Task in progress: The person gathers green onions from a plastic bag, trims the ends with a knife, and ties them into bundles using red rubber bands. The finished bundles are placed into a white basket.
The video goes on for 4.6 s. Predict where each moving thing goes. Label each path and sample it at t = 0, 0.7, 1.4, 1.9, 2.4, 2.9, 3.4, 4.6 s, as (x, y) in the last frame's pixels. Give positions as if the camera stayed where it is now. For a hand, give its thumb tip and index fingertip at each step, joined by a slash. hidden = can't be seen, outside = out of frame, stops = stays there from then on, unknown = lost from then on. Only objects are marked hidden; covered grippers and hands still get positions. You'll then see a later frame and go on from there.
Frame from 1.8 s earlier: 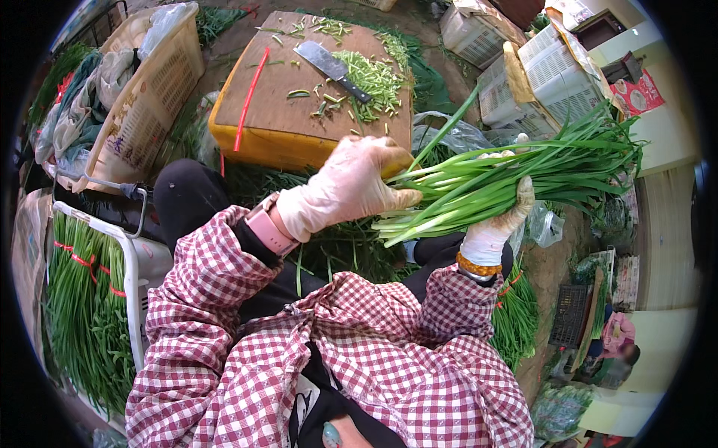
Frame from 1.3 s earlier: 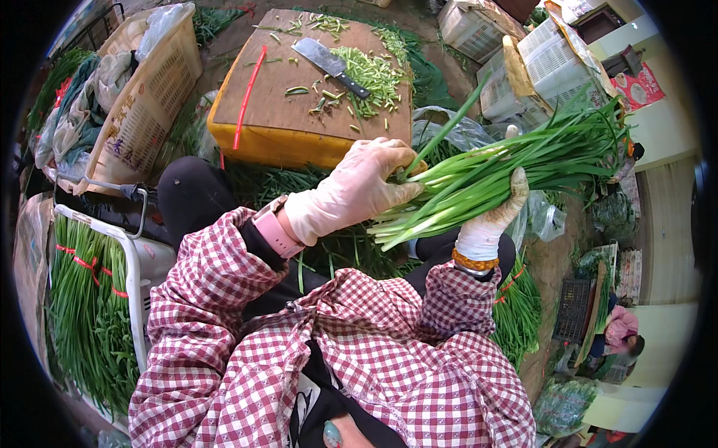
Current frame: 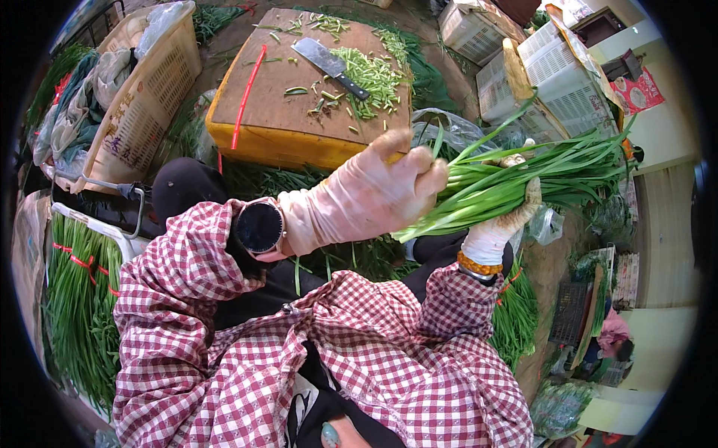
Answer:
bunch of green onions: (507, 183) (511, 191) (499, 176) (514, 191) (453, 158) (370, 149) (406, 152) (400, 170)
left hand: (415, 189)/(428, 175) (321, 188)/(338, 178) (397, 196)/(400, 190) (299, 213)/(291, 211) (423, 208)/(427, 175) (361, 182)/(381, 181) (366, 191)/(381, 200) (392, 211)/(406, 179)
right hand: (533, 183)/(527, 146) (548, 191)/(543, 155) (519, 176)/(512, 138) (548, 193)/(544, 159) (466, 144)/(449, 126) (402, 149)/(430, 142) (377, 196)/(340, 152) (495, 105)/(498, 65)

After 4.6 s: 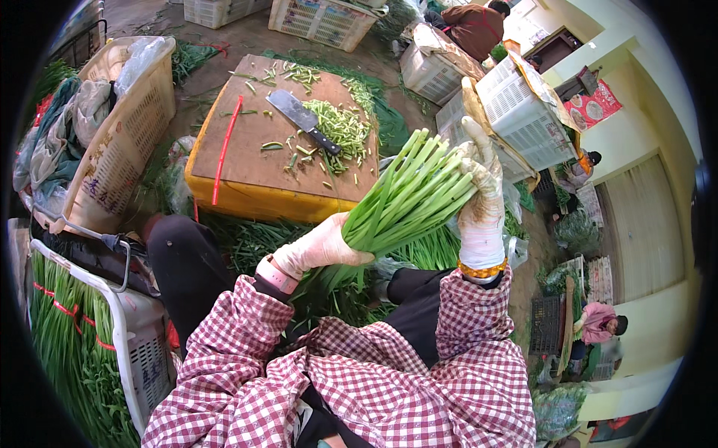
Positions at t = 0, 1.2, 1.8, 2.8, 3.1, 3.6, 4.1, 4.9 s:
bunch of green onions: (376, 224) (334, 214) (336, 215) (322, 210) (334, 204) (372, 170) (279, 115) (290, 126)
left hand: (371, 263)/(381, 232) (339, 226)/(352, 180) (336, 220)/(348, 178) (326, 218)/(332, 178) (349, 217)/(347, 202) (362, 225)/(340, 159) (263, 154)/(248, 133) (259, 113)/(257, 98)
right hand: (462, 166)/(464, 125) (478, 152)/(482, 152) (419, 207)/(437, 199) (483, 175)/(486, 176) (381, 241)/(390, 206) (341, 182)/(358, 157) (273, 123)/(271, 87) (356, 161)/(356, 131)

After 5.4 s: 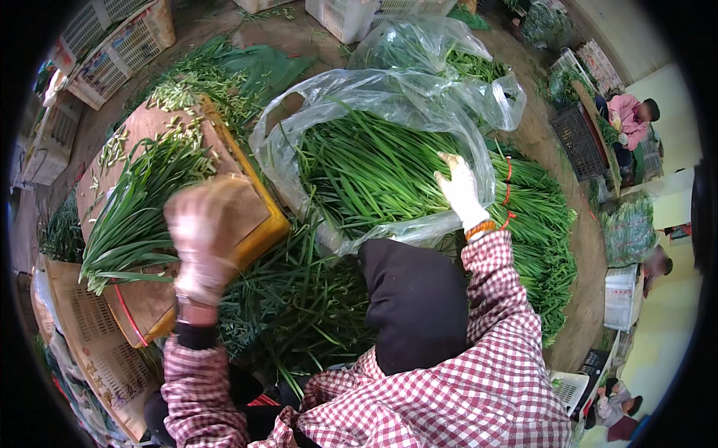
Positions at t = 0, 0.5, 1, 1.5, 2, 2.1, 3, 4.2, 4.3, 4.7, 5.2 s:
bunch of green onions: hidden hidden (376, 155) (381, 149) (379, 155) (380, 156) (364, 166) (86, 144) (74, 174) (63, 204) (133, 362)
left hand: (219, 210)/(230, 184) (419, 219)/(431, 191) (419, 229)/(421, 203) (417, 228)/(417, 202) (414, 193)/(401, 185) (413, 196)/(402, 186) (379, 182)/(388, 186) (125, 252)/(101, 200) (90, 252)/(69, 202) (53, 241)/(43, 219) (101, 433)/(85, 413)
right hand: (434, 177)/(442, 153) (436, 165)/(453, 138) (438, 173)/(448, 151) (440, 156)/(440, 133) (425, 191)/(436, 156) (425, 189)/(441, 157) (389, 220)/(391, 187) (40, 251)/(32, 176) (33, 268)/(24, 212) unknown

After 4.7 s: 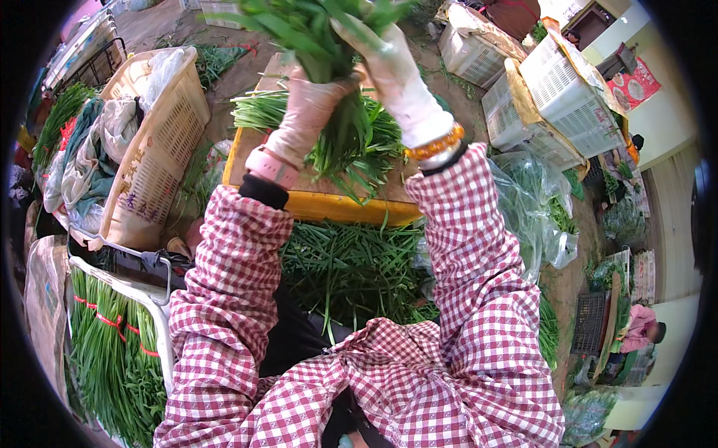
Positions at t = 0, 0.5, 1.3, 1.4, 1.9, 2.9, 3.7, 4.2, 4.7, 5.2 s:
bunch of green onions: (331, 62) (229, 191) (195, 278) (195, 281) (196, 302) (202, 298) (204, 286) (206, 279) (205, 249) (211, 230)
left hand: (357, 76)/(347, 55) (164, 184)/(171, 155) (119, 283)/(109, 253) (120, 290)/(107, 258) (132, 322)/(113, 282) (139, 307)/(126, 276) (130, 281)/(126, 250) (130, 276)/(125, 246) (119, 255)/(128, 234) (129, 243)/(132, 226)
right hand: (334, 38)/outside (384, 240)/(379, 229) (366, 268)/(368, 264) (386, 262)/(388, 253) (331, 263)/(329, 263) (377, 270)/(379, 258) (365, 269)/(362, 250) (355, 267)/(359, 257) (325, 291)/(312, 284) (338, 279)/(330, 265)

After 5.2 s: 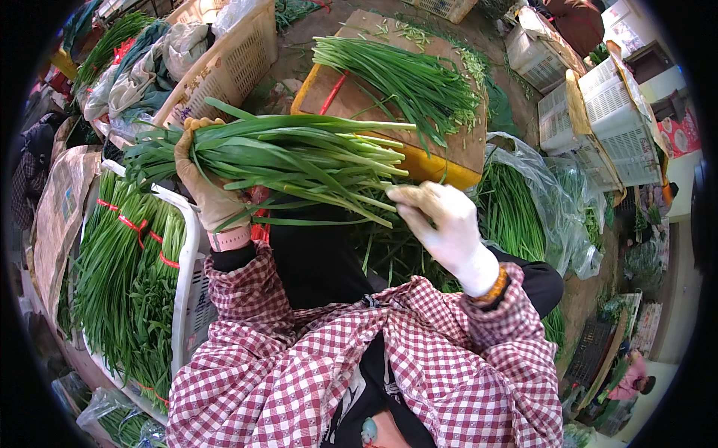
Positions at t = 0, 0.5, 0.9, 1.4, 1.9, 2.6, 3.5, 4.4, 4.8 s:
bunch of green onions: (267, 155) (268, 145) (271, 146) (269, 143) (269, 149) (268, 153) (292, 137) (280, 143) (282, 146)
left hand: (187, 136)/(195, 120) (193, 143)/(199, 129) (192, 141)/(197, 129) (192, 141)/(196, 128) (200, 138)/(201, 128) (190, 148)/(190, 134) (203, 140)/(211, 125) (205, 143)/(212, 135) (203, 147)/(207, 134)
right hand: (404, 213)/(401, 196) (351, 170)/(344, 138) (393, 167)/(391, 163) (364, 166)/(357, 131) (412, 173)/(416, 164) (375, 164)/(384, 158) (358, 167)/(336, 165) (381, 233)/(359, 209) (398, 214)/(365, 201)

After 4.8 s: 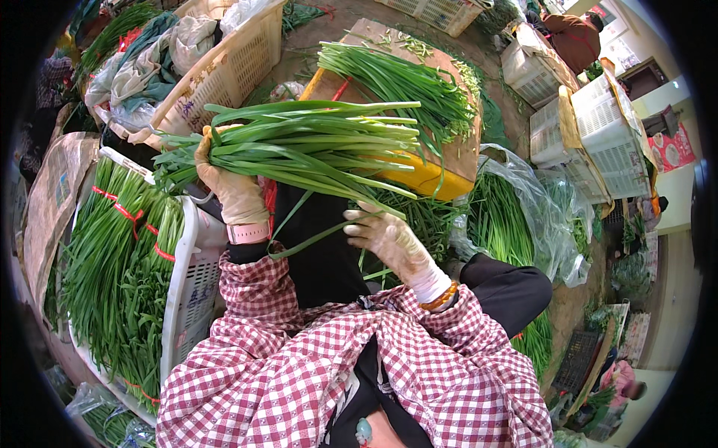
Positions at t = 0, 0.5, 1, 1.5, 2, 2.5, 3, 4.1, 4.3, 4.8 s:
bunch of green onions: (283, 146) (277, 144) (276, 148) (287, 150) (291, 154) (280, 149) (277, 151) (273, 163) (277, 165) (278, 162)
left hand: (204, 141)/(209, 129) (203, 139)/(207, 128) (199, 143)/(202, 132) (203, 144)/(209, 128) (214, 139)/(220, 124) (209, 137)/(210, 125) (206, 137)/(211, 125) (203, 142)/(203, 122) (207, 142)/(213, 116) (210, 137)/(215, 115)
right hand: (395, 217)/(363, 203) (417, 237)/(420, 232) (378, 199)/(382, 199) (389, 192)/(378, 189) (445, 221)/(442, 218) (328, 243)/(341, 210) (360, 233)/(371, 228) (382, 174)/(379, 155) (381, 172)/(369, 160) (373, 167)/(371, 166)

